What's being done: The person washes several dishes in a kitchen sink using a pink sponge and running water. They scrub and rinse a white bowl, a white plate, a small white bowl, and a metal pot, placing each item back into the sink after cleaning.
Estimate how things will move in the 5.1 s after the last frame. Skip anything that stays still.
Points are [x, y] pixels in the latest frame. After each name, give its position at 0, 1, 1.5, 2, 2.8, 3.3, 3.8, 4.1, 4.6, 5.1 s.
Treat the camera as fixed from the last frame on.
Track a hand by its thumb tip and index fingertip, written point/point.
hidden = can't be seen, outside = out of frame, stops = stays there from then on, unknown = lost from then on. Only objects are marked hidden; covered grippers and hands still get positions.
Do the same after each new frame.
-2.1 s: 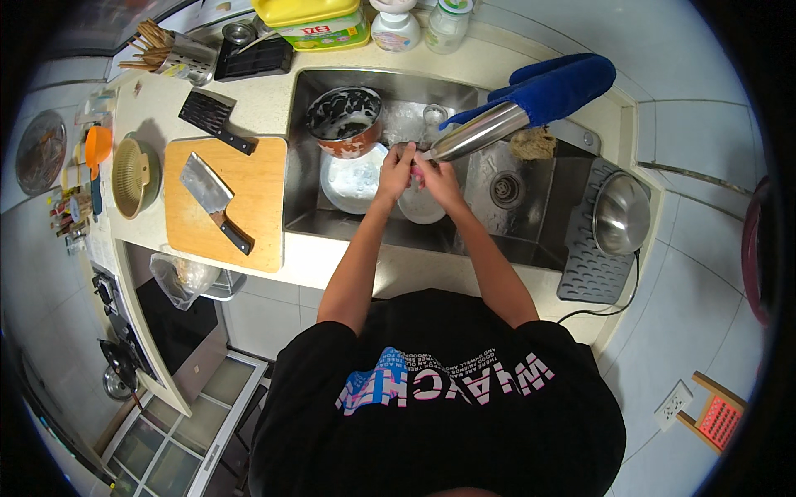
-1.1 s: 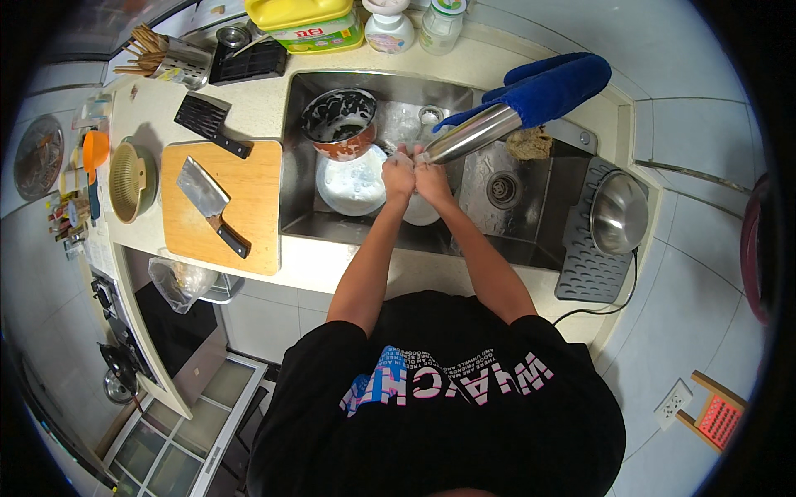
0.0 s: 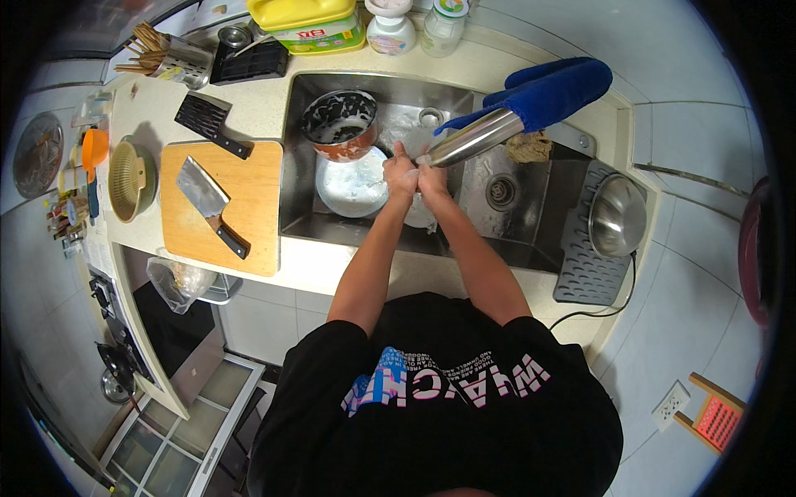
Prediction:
pink sponge: [414, 174] [408, 170] [403, 163] [419, 170] [397, 156] [411, 166] [414, 170] [409, 168] [419, 161] [427, 166]
left hand: [399, 140]/[410, 163] [394, 151]/[404, 160] [386, 142]/[418, 138] [405, 144]/[433, 138] [378, 130]/[406, 137] [385, 138]/[414, 139] [395, 142]/[415, 152] [388, 138]/[411, 150] [392, 136]/[419, 144] [395, 154]/[399, 146]
right hand: [424, 148]/[414, 158] [416, 159]/[415, 157] [421, 158]/[423, 145] [435, 148]/[435, 144] [512, 198]/[497, 200] [515, 200]/[499, 200] [511, 199]/[497, 199] [495, 191]/[483, 192] [440, 181]/[448, 154] [426, 178]/[427, 160]

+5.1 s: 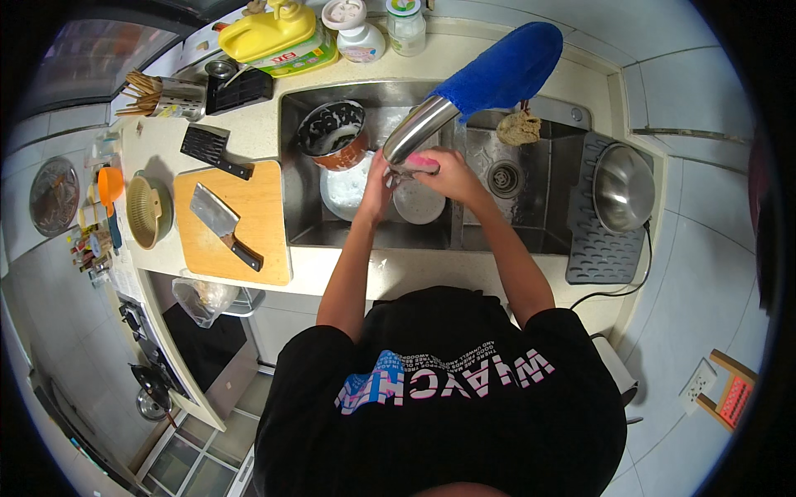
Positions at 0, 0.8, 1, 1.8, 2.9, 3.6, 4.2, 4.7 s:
pink sponge: [419, 163] [415, 159] [391, 149] [406, 162] [398, 168] [425, 166] [395, 153] [416, 167]
left hand: [386, 155]/[392, 147] [409, 175]/[402, 150] [406, 171]/[397, 144] [407, 177]/[398, 155] [401, 174]/[396, 168] [404, 170]/[391, 157] [355, 143]/[400, 129] [375, 138]/[418, 132]
right hand: [419, 174]/[418, 157] [404, 173]/[408, 131] [409, 176]/[410, 141] [421, 169]/[421, 142] [413, 169]/[411, 161] [424, 174]/[428, 157] [429, 180]/[435, 162] [484, 186]/[485, 177]

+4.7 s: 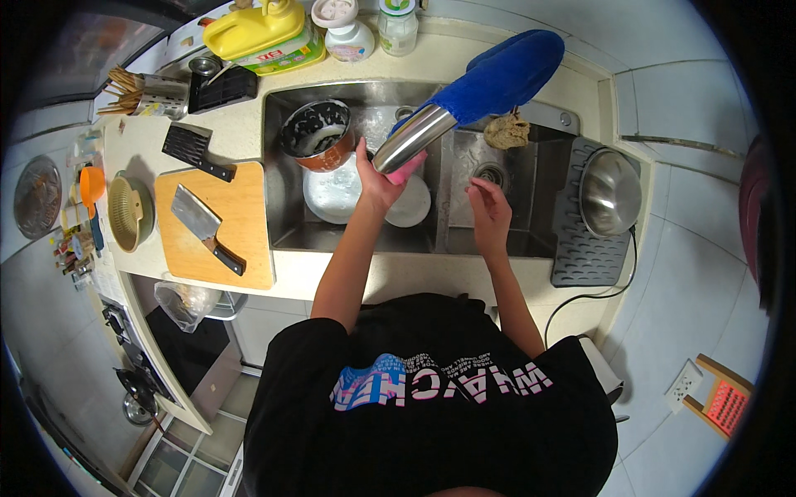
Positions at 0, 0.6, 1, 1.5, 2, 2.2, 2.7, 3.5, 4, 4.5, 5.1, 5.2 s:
pink sponge: [402, 170] [401, 170] [388, 172] [401, 167] [404, 175] [400, 173] [385, 184] [357, 174] [362, 157] [394, 162] [367, 174] [372, 172]
left hand: [361, 140]/[405, 133] [379, 137]/[396, 148] [364, 137]/[390, 142] [373, 138]/[400, 136] [375, 147]/[404, 149] [369, 145]/[400, 146] [359, 165]/[389, 155] [333, 148]/[375, 144] [339, 144]/[378, 135] [362, 138]/[394, 129] [350, 148]/[371, 156] [351, 147]/[375, 152]

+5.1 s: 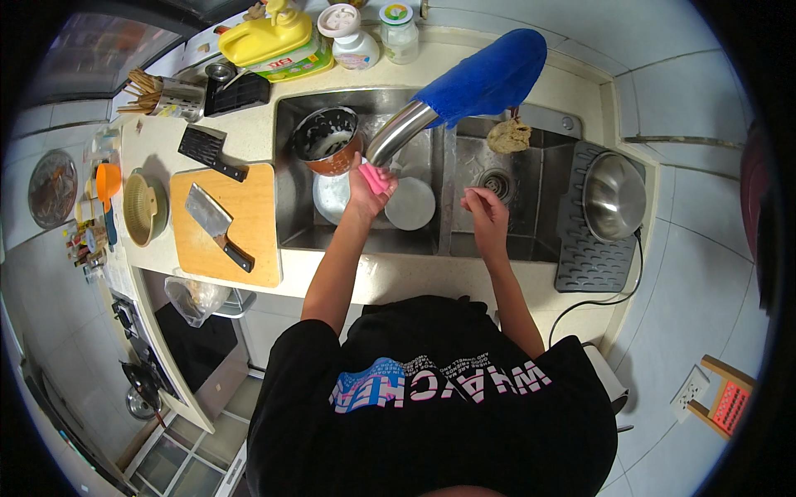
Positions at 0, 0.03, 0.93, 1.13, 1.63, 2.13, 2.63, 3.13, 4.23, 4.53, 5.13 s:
pink sponge: [373, 178] [378, 176] [402, 173] [402, 178] [402, 175] [388, 160] [387, 164] [391, 167] [407, 174] [393, 171] [357, 182]
left hand: [358, 153]/[377, 160] [358, 151]/[381, 156] [385, 151]/[402, 153] [390, 158]/[405, 159] [384, 156]/[404, 161] [385, 168]/[381, 156] [388, 174]/[376, 166] [397, 181]/[395, 163] [383, 146]/[410, 145] [380, 156]/[402, 153] [345, 145]/[349, 164]
right hand: [470, 194]/[467, 190] [471, 194]/[468, 190] [474, 190]/[471, 185] [416, 198]/[425, 162] [388, 170]/[390, 151] [397, 153]/[400, 160] [402, 171]/[407, 140] [409, 178]/[412, 173] [529, 75]/[524, 72] [530, 123]/[525, 115] [522, 247]/[509, 239]

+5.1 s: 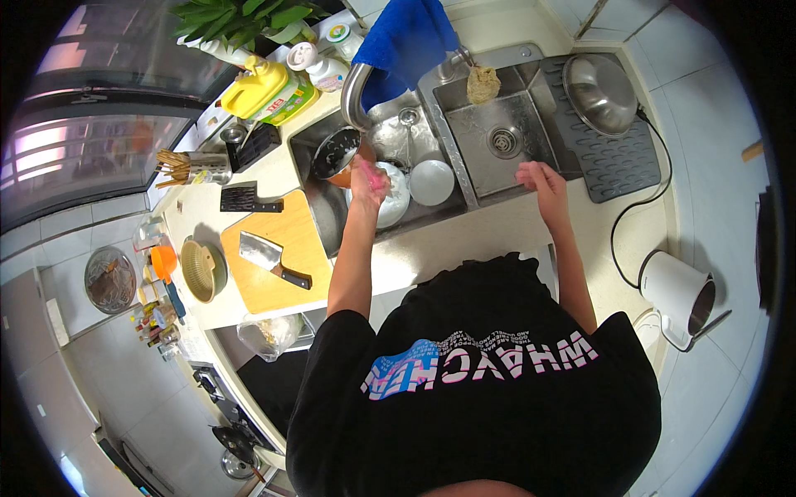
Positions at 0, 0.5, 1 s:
pink sponge: [377, 180] [386, 175] [425, 170]
left hand: [355, 154]/[364, 167] [361, 148]/[379, 160] [398, 204]/[399, 173]
right hand: [532, 167]/[520, 168] [405, 181]/[408, 161] [421, 197]/[428, 190]

